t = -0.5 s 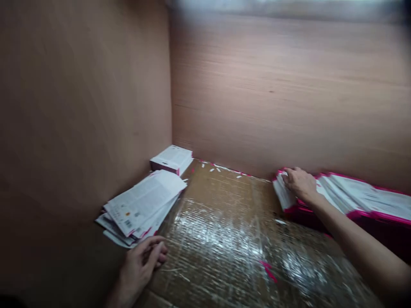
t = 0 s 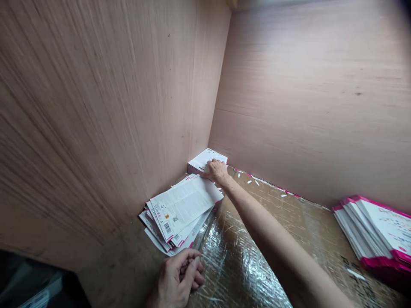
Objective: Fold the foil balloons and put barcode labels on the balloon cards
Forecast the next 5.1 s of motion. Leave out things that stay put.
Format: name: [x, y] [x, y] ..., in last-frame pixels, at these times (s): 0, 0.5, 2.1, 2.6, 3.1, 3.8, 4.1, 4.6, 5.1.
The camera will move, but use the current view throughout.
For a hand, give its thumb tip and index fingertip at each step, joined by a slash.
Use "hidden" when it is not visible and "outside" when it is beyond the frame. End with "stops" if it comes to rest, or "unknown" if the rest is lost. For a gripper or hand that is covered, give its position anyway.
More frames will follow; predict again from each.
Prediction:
right hand: [201, 173]/[208, 167] [205, 169]/[209, 165] outside unknown

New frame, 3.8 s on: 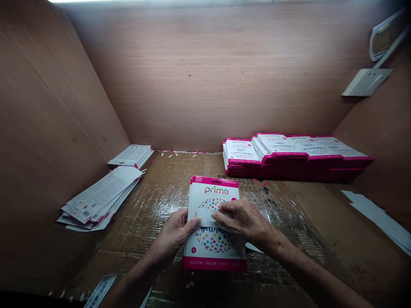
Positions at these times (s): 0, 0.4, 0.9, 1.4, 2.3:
stack of happy birthday balloon cards: [215, 224] [210, 213] [220, 218] [231, 226] [230, 218]
white paper strip: [215, 220] [215, 210] [222, 218] [228, 228] [221, 214]
left hand: [206, 220]/[208, 215] [197, 213]/[198, 207] [208, 219]/[206, 212] [201, 214]/[208, 218] [205, 208]/[200, 208]
right hand: [216, 215]/[232, 225] [229, 210]/[239, 199] [229, 222]/[226, 218] [245, 228]/[234, 218] [241, 219]/[234, 218]

